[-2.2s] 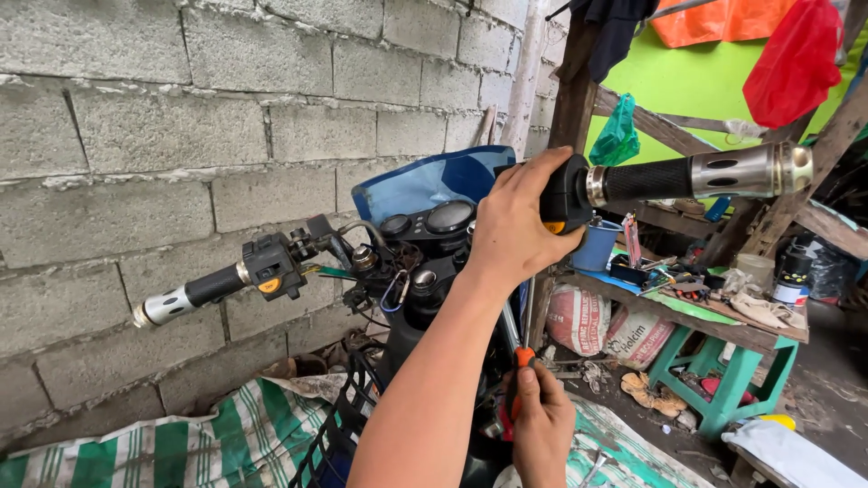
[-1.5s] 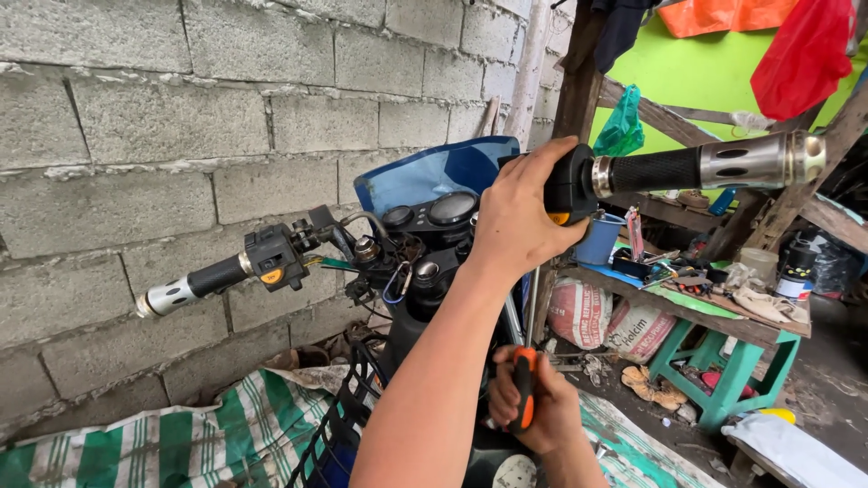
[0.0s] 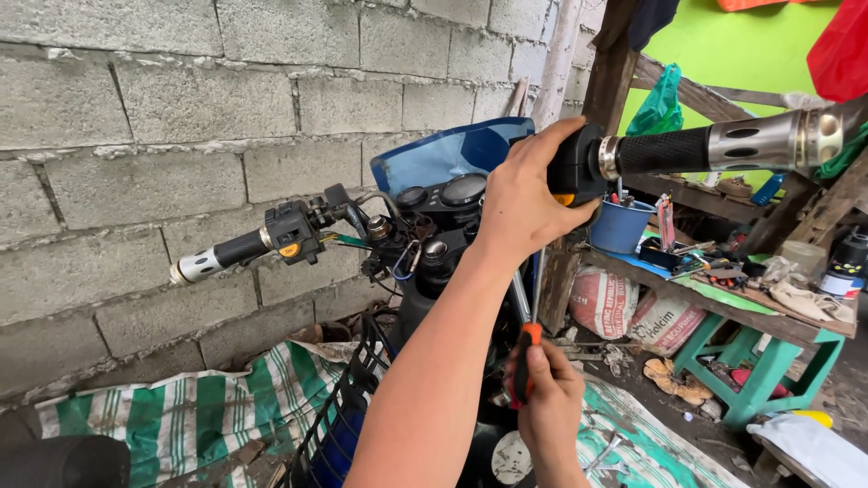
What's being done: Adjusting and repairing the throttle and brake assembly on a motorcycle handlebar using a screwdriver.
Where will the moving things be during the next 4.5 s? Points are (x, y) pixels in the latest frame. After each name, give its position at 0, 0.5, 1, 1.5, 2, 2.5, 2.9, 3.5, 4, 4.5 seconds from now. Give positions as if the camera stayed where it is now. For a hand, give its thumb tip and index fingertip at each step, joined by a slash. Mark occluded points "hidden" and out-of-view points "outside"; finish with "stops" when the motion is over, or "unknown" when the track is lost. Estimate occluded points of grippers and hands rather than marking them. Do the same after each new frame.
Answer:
orange and black screwdriver: (532, 329) (539, 328) (536, 329) (531, 328) (539, 337) (562, 340) (563, 341) (541, 333) (544, 335) (548, 332)
left hand: (597, 201)/(581, 121) (596, 201)/(580, 122) (596, 201)/(578, 124) (593, 202)/(575, 122) (606, 252)/(530, 154) (553, 336)/(578, 316) (566, 414)/(589, 393) (568, 384)/(559, 390) (576, 370)/(558, 380) (579, 343)/(562, 381)
right hand: (533, 348)/(525, 340) (534, 344)/(535, 327) (532, 340)/(525, 330) (528, 334)/(515, 327) (532, 350)/(532, 348) (556, 353)/(557, 337) (562, 356)/(568, 341) (577, 229)/(583, 155) (582, 224)/(589, 137) (572, 223)/(584, 132)

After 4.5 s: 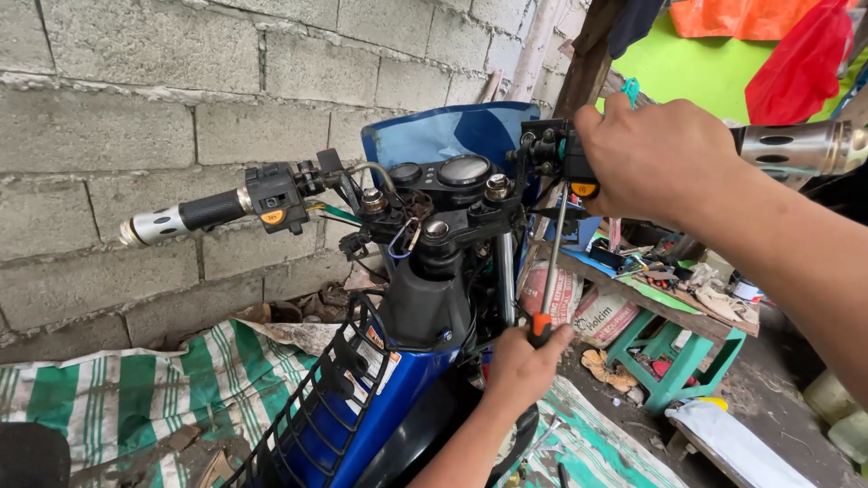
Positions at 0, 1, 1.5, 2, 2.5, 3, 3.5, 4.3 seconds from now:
orange and black screwdriver: (542, 319) (524, 318) (516, 318) (519, 315) (513, 312) (509, 312) (502, 311) (501, 337)
left hand: (571, 329)/(554, 365) (535, 339)/(547, 332) (614, 208)/(621, 105) (599, 202)/(608, 113) (597, 202)/(606, 113) (599, 200)/(606, 110) (607, 196)/(611, 115) (635, 196)/(622, 115)
right hand: (583, 213)/(606, 125) (504, 367)/(510, 344) (510, 347)/(498, 342) (512, 349)/(508, 345) (506, 343)/(501, 342) (507, 336)/(497, 329) (503, 330)/(494, 321) (509, 353)/(481, 351)

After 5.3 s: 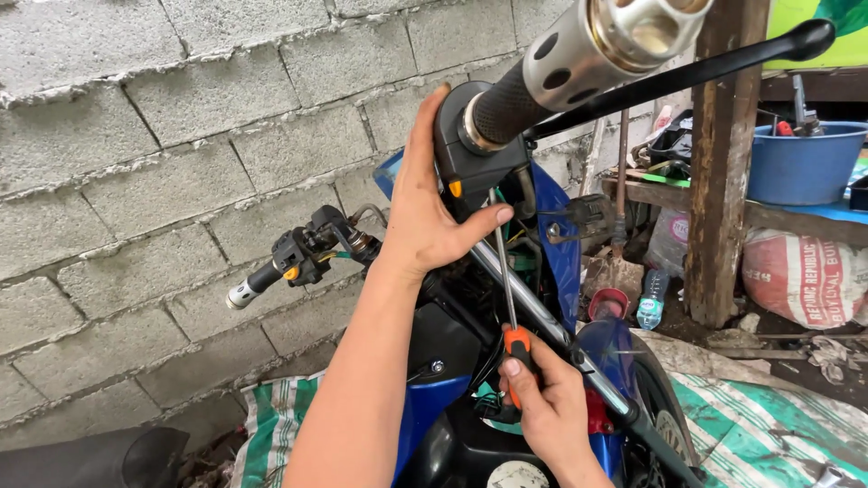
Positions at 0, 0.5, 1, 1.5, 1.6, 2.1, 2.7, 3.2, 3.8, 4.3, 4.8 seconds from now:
left hand: (507, 205)/(441, 91) (510, 196)/(457, 74) (477, 194)/(478, 84) (484, 196)/(467, 85) (484, 203)/(467, 85) (496, 217)/(461, 85) (492, 209)/(464, 84) (468, 201)/(480, 93) (488, 193)/(491, 84) stops
right hand: (509, 359)/(504, 328) (510, 371)/(519, 333) (510, 368)/(515, 334) (511, 370)/(523, 333) (511, 371)/(521, 335) (509, 370)/(518, 335) (498, 380)/(512, 360) (521, 374)/(495, 367) (519, 366)/(499, 349) (508, 367)/(508, 351) (509, 363)/(509, 344)

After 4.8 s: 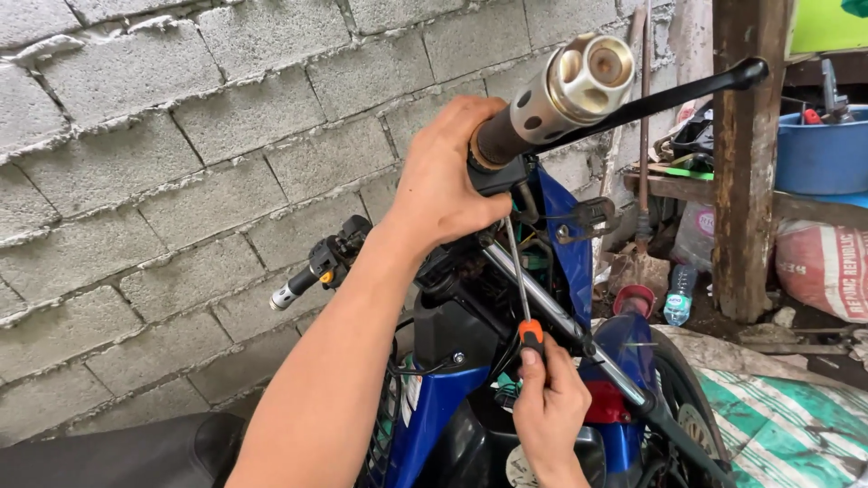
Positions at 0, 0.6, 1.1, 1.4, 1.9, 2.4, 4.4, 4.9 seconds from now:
orange and black screwdriver: (529, 325) (527, 327) (534, 324) (535, 326) (533, 330) (539, 324) outside (223, 409)
left hand: (505, 198)/(506, 108) (506, 198)/(508, 108) (503, 199)/(507, 112) (508, 198)/(511, 110) (510, 196)/(514, 109) (507, 198)/(511, 111) outside (241, 368)/(281, 409)
right hand: (532, 352)/(531, 335) (534, 350)/(513, 343) (537, 347)/(537, 331) (528, 353)/(530, 344) (538, 357)/(520, 339) (554, 337)/(519, 329) outside (535, 210)/(519, 127)

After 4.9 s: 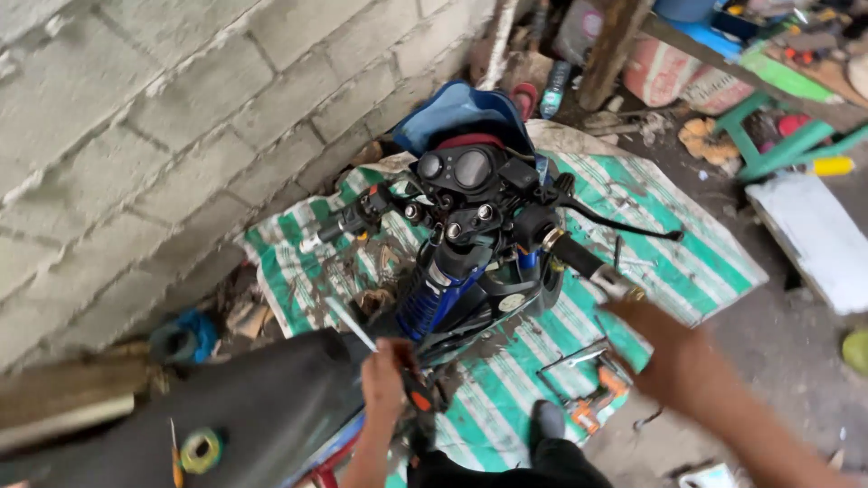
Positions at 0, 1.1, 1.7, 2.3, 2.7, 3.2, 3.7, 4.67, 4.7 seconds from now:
orange and black screwdriver: (387, 363) (328, 346) stops
left hand: (381, 341)/(413, 349) (329, 326)/(332, 340) stops
right hand: (612, 354)/(603, 309) (548, 256)/(598, 237) (568, 271)/(598, 276) (576, 268)/(580, 292) (576, 283)/(599, 262) (547, 270)/(562, 283) (576, 262)/(585, 262) stops

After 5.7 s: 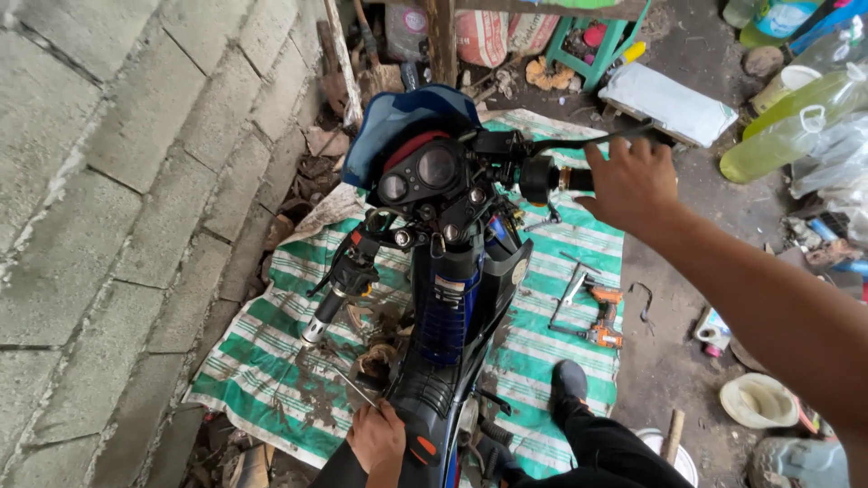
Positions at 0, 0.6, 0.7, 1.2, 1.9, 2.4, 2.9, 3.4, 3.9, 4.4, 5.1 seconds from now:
orange and black screwdriver: (387, 415) (386, 413) (386, 412) (392, 423) (392, 416) (390, 414) (384, 414) (545, 321) (392, 419) (366, 426) (371, 425)
left hand: (381, 400)/(386, 407) (381, 401)/(383, 406) (380, 401)/(384, 406) (382, 405)/(390, 403) (386, 404)/(388, 408) (384, 402)/(388, 407) (376, 396)/(380, 418) (558, 318)/(566, 325) (375, 404)/(392, 405) (350, 407)/(379, 424) (355, 409)/(384, 413)
right hand: (574, 203)/(594, 146) (588, 188)/(603, 183) (586, 191)/(603, 179) (547, 409)/(546, 373) (526, 221)/(580, 180) (526, 214)/(578, 178) (552, 256)/(564, 212) (636, 241)/(645, 204) (591, 207)/(610, 203) (593, 202)/(597, 200) (590, 208)/(603, 197)

